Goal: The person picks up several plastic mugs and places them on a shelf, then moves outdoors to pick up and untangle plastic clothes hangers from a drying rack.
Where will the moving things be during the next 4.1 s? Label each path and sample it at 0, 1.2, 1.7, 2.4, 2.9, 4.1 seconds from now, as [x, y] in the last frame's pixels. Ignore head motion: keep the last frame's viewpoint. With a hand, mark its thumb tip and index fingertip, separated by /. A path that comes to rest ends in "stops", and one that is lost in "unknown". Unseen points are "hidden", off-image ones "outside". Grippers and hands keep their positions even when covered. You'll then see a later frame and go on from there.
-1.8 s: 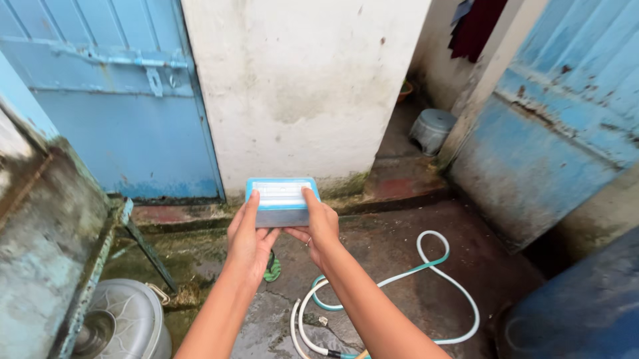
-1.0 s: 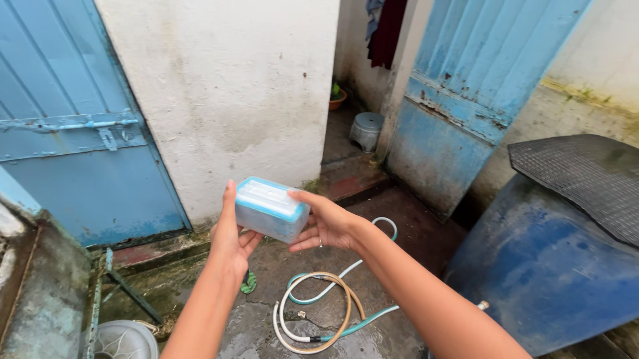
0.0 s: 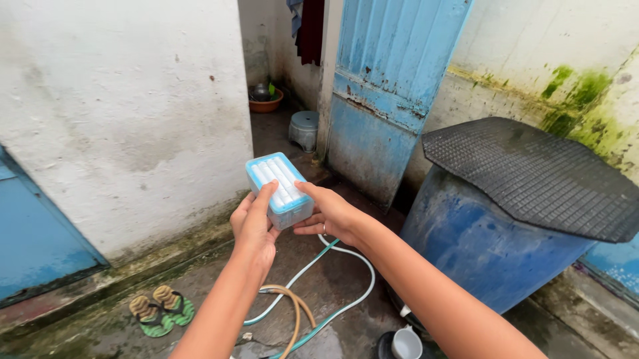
blue soap box with white rollers: [279, 189] [297, 108] [295, 89] [302, 67] [278, 51] [251, 19]
left hand: [271, 183]/[271, 183] [297, 107]/[295, 105] [293, 90]/[285, 87] [299, 64]/[294, 66] [277, 47]/[271, 50] [250, 19]/[246, 21]
right hand: [299, 182]/[291, 199] [308, 106]/[303, 106] [303, 85]/[300, 85] [308, 62]/[304, 65] [285, 48]/[282, 51] [256, 17]/[253, 18]

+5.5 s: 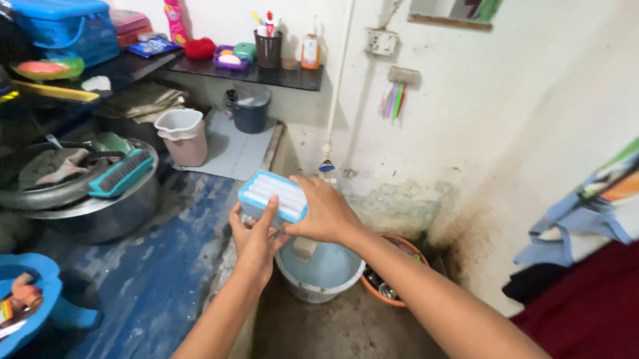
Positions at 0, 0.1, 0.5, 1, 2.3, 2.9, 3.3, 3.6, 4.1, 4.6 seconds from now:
blue soap box with white rollers: [274, 199] [269, 186] [260, 159] [257, 125] [175, 57] [131, 35] [131, 47] [125, 44] [127, 38] [126, 39]
left hand: [275, 201]/[249, 200] [263, 190]/[242, 190] [245, 166]/[232, 174] [237, 140]/[229, 147] [176, 83]/[141, 62] [139, 55]/[103, 45] [135, 64]/[107, 61] [133, 58]/[94, 53] [126, 56]/[98, 51] [126, 65]/[100, 57]
right hand: [288, 230]/[295, 176] [281, 215]/[288, 166] [276, 183]/[271, 146] [274, 142]/[261, 114] [195, 83]/[168, 50] [150, 55]/[109, 29] [150, 67]/[109, 46] [139, 59]/[117, 46] [127, 64]/[128, 32] [126, 67]/[128, 33]

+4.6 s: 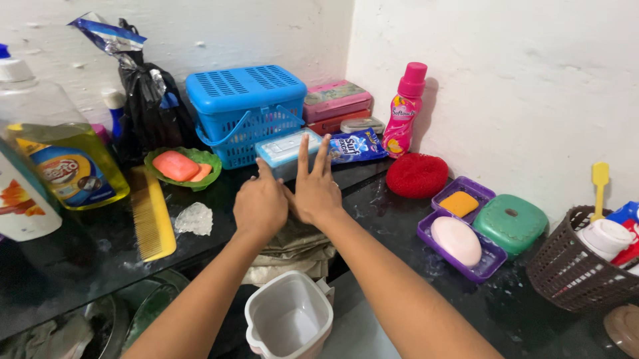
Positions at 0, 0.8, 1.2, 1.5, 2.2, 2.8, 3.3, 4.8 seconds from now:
small translucent white plastic piece: [194, 218] [194, 218] [194, 221] [214, 207] [270, 121] [274, 143] stops
left hand: [278, 182]/[256, 160] [158, 232]/[125, 208] [145, 260]/[123, 234] [172, 248]/[147, 219] [271, 185]/[243, 145] [290, 190]/[256, 156] [297, 171]/[259, 144] outside
right hand: [279, 183]/[311, 136] [171, 238]/[190, 181] [187, 235]/[201, 198] [203, 222]/[221, 179] [276, 137]/[277, 96] [299, 152]/[286, 125] [294, 165]/[311, 130] [131, 276]/[116, 233]

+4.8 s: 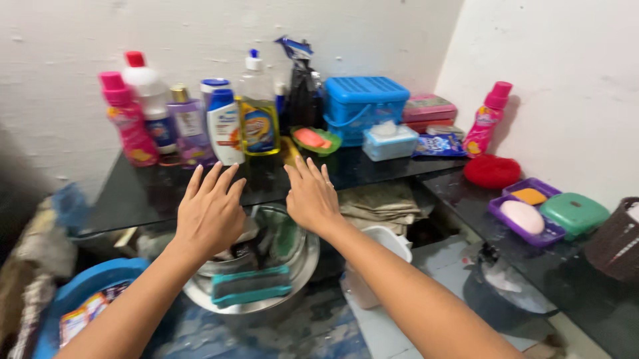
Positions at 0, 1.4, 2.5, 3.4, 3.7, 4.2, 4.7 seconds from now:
left hand: [235, 209]/[240, 178] outside/[7, 271] unknown
right hand: [293, 193]/[289, 165] outside unknown

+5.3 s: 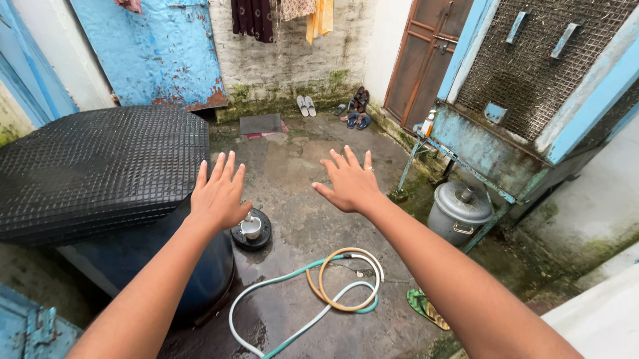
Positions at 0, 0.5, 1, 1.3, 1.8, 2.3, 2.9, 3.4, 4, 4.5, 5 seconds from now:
left hand: [248, 204]/[240, 164] [295, 167]/[286, 135] [305, 137]/[302, 113] [295, 119]/[295, 96] [283, 90]/[282, 72] [289, 80]/[287, 63] [276, 61]/[271, 47] [238, 50]/[231, 37] [209, 48]/[198, 36] [213, 47]/[199, 36] [239, 65]/[225, 54]
right hand: [315, 186]/[325, 160] [337, 162]/[333, 137] [347, 137]/[341, 118] [338, 116]/[336, 98] [315, 84]/[314, 67] [313, 67]/[312, 54] [298, 52]/[294, 40] [259, 38]/[254, 27] [221, 29]/[214, 22] [208, 34]/[195, 24] [226, 46]/[214, 36]

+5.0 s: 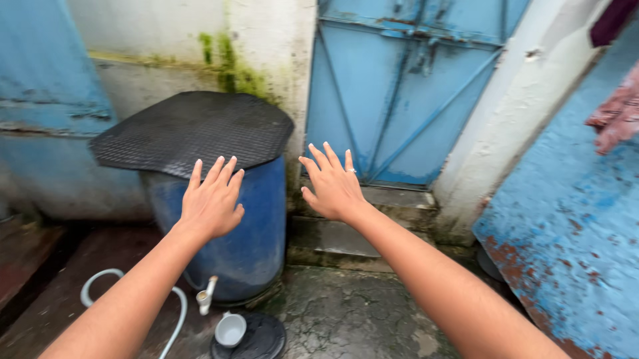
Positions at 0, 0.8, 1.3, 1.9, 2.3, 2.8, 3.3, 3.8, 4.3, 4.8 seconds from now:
left hand: [239, 207]/[239, 169] [106, 251]/[96, 214] [170, 270]/[160, 272] [179, 328]/[171, 302] [168, 356]/[156, 325] [194, 338]/[181, 312] [247, 294]/[230, 278] [243, 304]/[226, 288] [218, 302]/[192, 287] [221, 343]/[200, 330]
right hand: [305, 190]/[304, 158] [187, 215]/[191, 179] [275, 209]/[270, 197] [298, 228]/[276, 219] [285, 269]/[254, 255] [290, 254]/[262, 235] [301, 216]/[276, 202] [280, 231]/[255, 220] [241, 256]/[219, 250] [243, 303]/[225, 301]

